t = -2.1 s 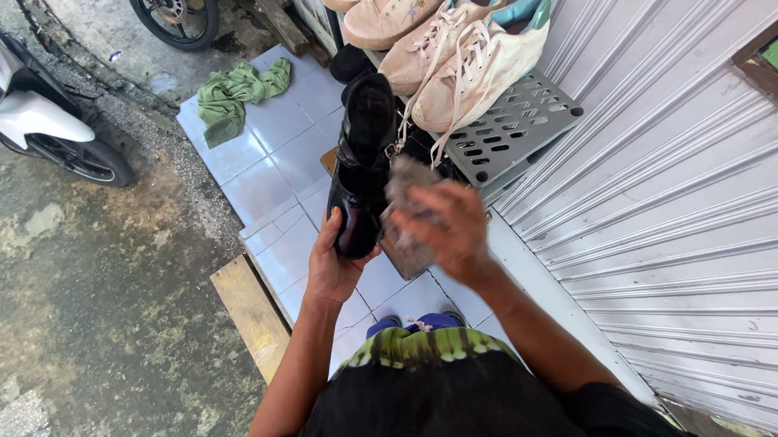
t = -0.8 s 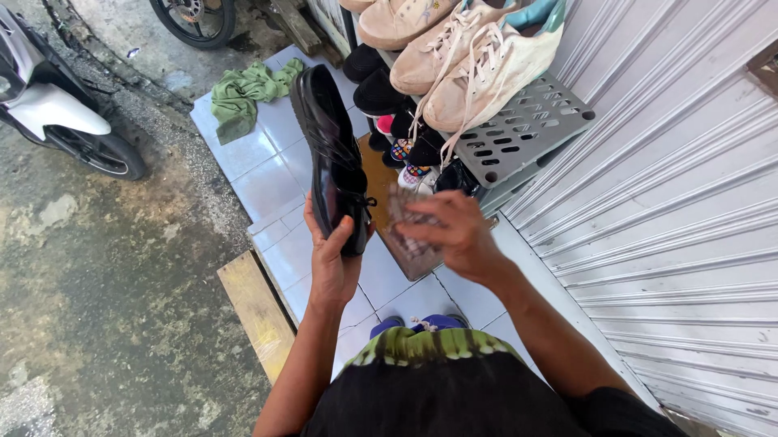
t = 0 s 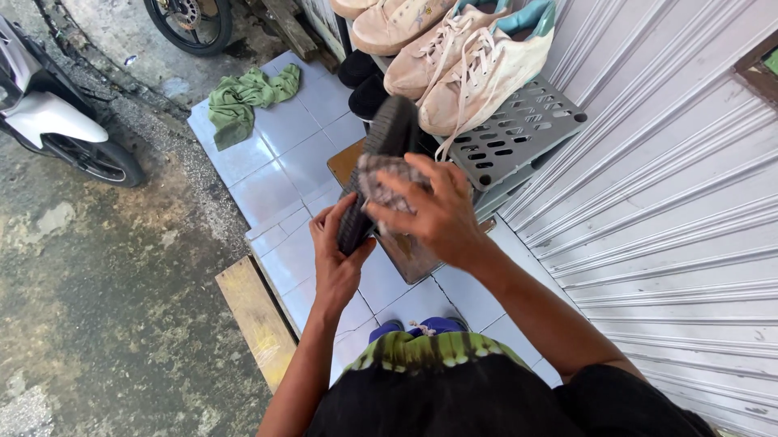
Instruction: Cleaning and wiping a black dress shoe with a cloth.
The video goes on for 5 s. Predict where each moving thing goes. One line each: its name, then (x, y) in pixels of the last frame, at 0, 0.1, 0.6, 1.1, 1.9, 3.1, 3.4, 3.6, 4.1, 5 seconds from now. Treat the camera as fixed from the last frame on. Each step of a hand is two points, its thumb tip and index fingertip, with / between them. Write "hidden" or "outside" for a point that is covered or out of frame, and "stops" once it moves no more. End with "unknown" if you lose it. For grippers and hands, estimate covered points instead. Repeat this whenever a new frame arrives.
black dress shoe: (376, 164) (378, 193) (395, 177) (409, 195) (389, 186) (390, 187) (389, 186) (394, 184) (404, 189) (400, 204)
checkered cloth: (389, 186) (409, 158) (412, 187) (475, 152) (443, 175) (459, 163) (436, 180) (455, 170) (463, 146) (443, 163)
left hand: (375, 240)/(353, 196) (377, 247)/(359, 202) (385, 244)/(369, 201) (383, 254)/(368, 208) (342, 225)/(369, 226) (346, 225)/(365, 209) (349, 225)/(367, 204) (361, 229)/(361, 196) (381, 246)/(364, 204) (385, 244)/(370, 204)
right hand: (381, 220)/(369, 206) (401, 189)/(394, 174) (391, 217)/(376, 212) (497, 157)/(470, 121) (460, 180)/(435, 169) (472, 175)/(447, 167) (435, 201)/(419, 194) (481, 180)/(449, 170) (481, 158)/(455, 150) (440, 187)/(419, 174)

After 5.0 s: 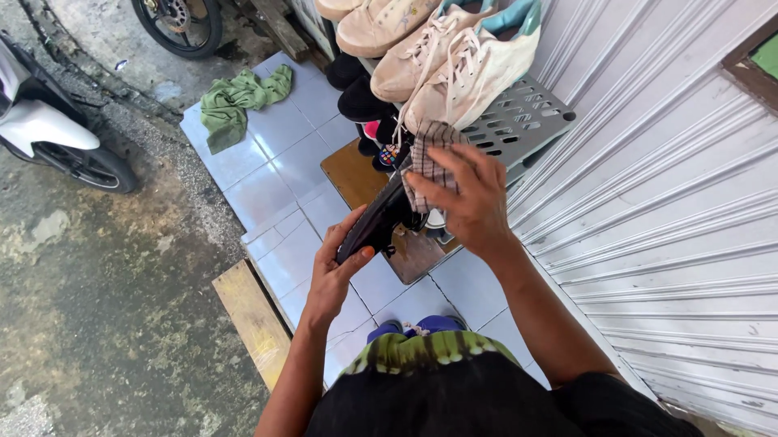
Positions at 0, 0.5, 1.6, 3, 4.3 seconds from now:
black dress shoe: (391, 206) (400, 200) (389, 206) (405, 239) (338, 231)
checkered cloth: (433, 165) (461, 177) (448, 204) (424, 205) (412, 248)
left hand: (377, 248)/(361, 207) (349, 245)/(358, 212) (331, 228)/(368, 237) (394, 259)/(393, 257) (317, 233)/(323, 238)
right hand: (430, 190)/(409, 176) (446, 175)/(459, 133) (433, 184)/(437, 149) (395, 202)/(402, 175) (395, 235)/(402, 202)

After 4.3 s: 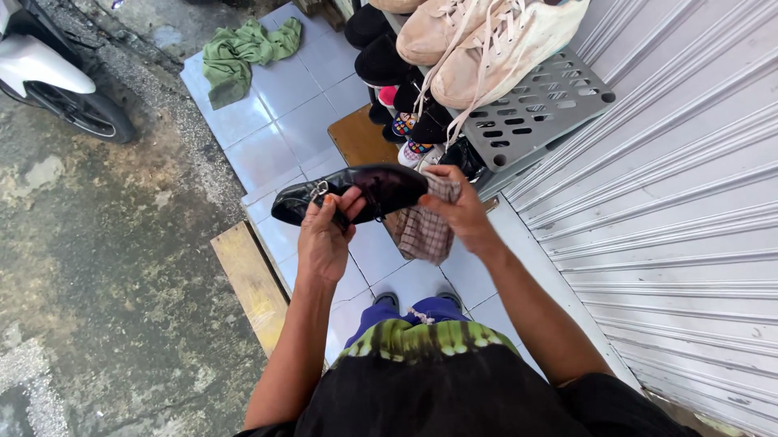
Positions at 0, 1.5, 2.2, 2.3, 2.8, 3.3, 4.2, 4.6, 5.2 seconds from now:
black dress shoe: (353, 194) (369, 241) (372, 248) (373, 248) (374, 233) (398, 224) (399, 214) (380, 211) (359, 222)
checkered cloth: (429, 218) (414, 211) (385, 186) (388, 186) (507, 133) (513, 113) (498, 110) (505, 112) (409, 161)
left hand: (330, 195)/(336, 201) (365, 217)/(362, 188) (366, 215)/(363, 191) (370, 216)/(364, 192) (368, 214)/(365, 193) (393, 204)/(390, 184) (397, 192)/(391, 170) (371, 187)/(366, 166) (352, 198)/(343, 171)
right hand: (413, 203)/(422, 169) (394, 184)/(388, 160) (391, 219)/(375, 189) (392, 213)/(380, 184) (517, 117)/(539, 79) (479, 158)/(513, 121) (472, 154)/(494, 103) (513, 138)/(501, 97) (419, 187)/(396, 164)

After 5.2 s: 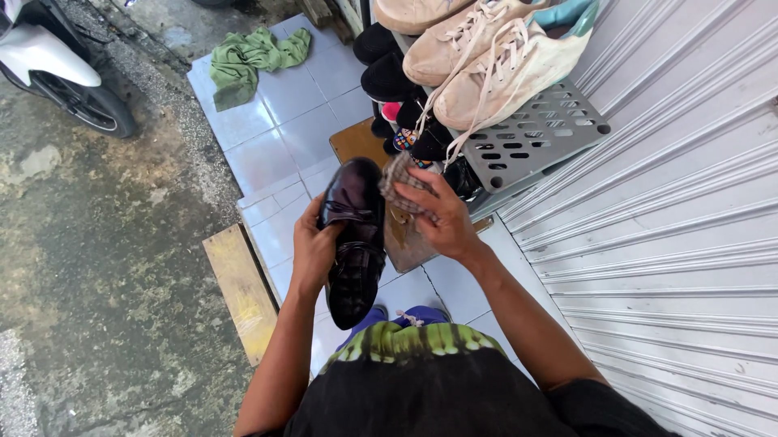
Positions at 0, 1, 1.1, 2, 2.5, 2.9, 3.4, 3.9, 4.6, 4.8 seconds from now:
black dress shoe: (354, 240) (343, 220) (341, 221) (377, 249) (379, 177) (386, 175) (422, 181) (493, 171) (520, 165) (526, 172)
checkered cloth: (407, 185) (390, 235) (390, 233) (404, 219) (383, 220) (405, 200) (469, 175) (540, 174) (602, 143) (608, 130)
left hand: (349, 217)/(342, 189) (333, 201)/(324, 193) (329, 203)/(320, 196) (345, 223)/(340, 203) (336, 210)/(331, 199) (340, 209)/(339, 199) (368, 201)/(366, 187) (454, 190)/(447, 169) (490, 209)/(469, 169) (490, 205)/(484, 158)
right hand: (416, 210)/(395, 187) (394, 251)/(378, 223) (395, 250)/(379, 221) (405, 234)/(396, 213) (390, 238)/(363, 237) (386, 220)/(390, 208) (472, 201)/(448, 189) (547, 201)/(521, 184) (607, 165)/(584, 151) (615, 157)/(591, 142)

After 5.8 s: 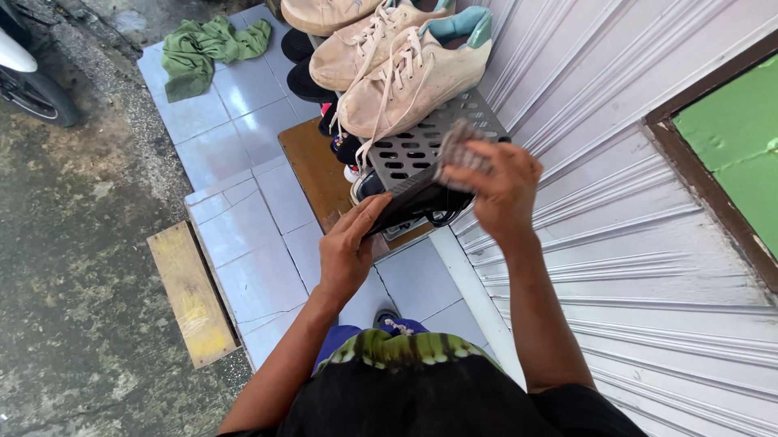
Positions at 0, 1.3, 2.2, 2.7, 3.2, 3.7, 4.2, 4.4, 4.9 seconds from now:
black dress shoe: (421, 198) (421, 190) (420, 183) (421, 183) (417, 184) (409, 189) (413, 187) (415, 180) (407, 189)
checkered cloth: (461, 154) (513, 147) (534, 135) (457, 138) (468, 134) (452, 139) (463, 129) (493, 126) (435, 146)
left hand: (371, 229)/(387, 196) (371, 218)/(374, 180) (366, 216)/(359, 172) (373, 215)/(378, 186) (361, 214)/(368, 181) (367, 219)/(369, 182) stops
right hand: (476, 171)/(449, 177) (518, 167)/(513, 137) (547, 164)/(523, 144) (471, 155)/(441, 156) (484, 160)/(454, 140) (464, 158)/(435, 151) (480, 150)/(451, 145) (508, 149)/(485, 126) (444, 167)/(424, 167)

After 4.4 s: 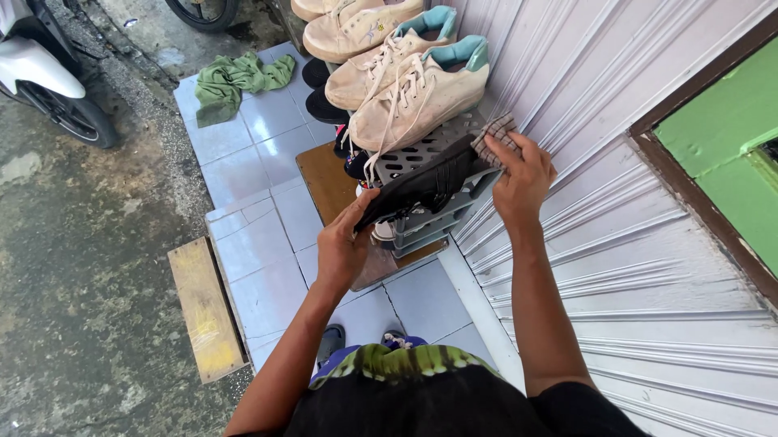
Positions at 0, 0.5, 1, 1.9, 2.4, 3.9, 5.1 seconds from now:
black dress shoe: (421, 186) (413, 195) (427, 180) (423, 188) (406, 192) (384, 164) (409, 171)
checkered cloth: (496, 141) (440, 156) (394, 218) (458, 226) (449, 189) (431, 144) (471, 135)
left hand: (371, 227)/(376, 189) (375, 228)/(377, 187) (375, 227)/(370, 195) (382, 227)/(382, 208) (356, 229)/(365, 214) (343, 166)/(347, 138) (366, 183)/(369, 150)
right hand: (510, 162)/(488, 140) (448, 175)/(429, 175) (401, 243)/(380, 239) (473, 246)/(444, 248) (468, 206)/(437, 204) (442, 166)/(413, 159) (489, 158)/(458, 144)

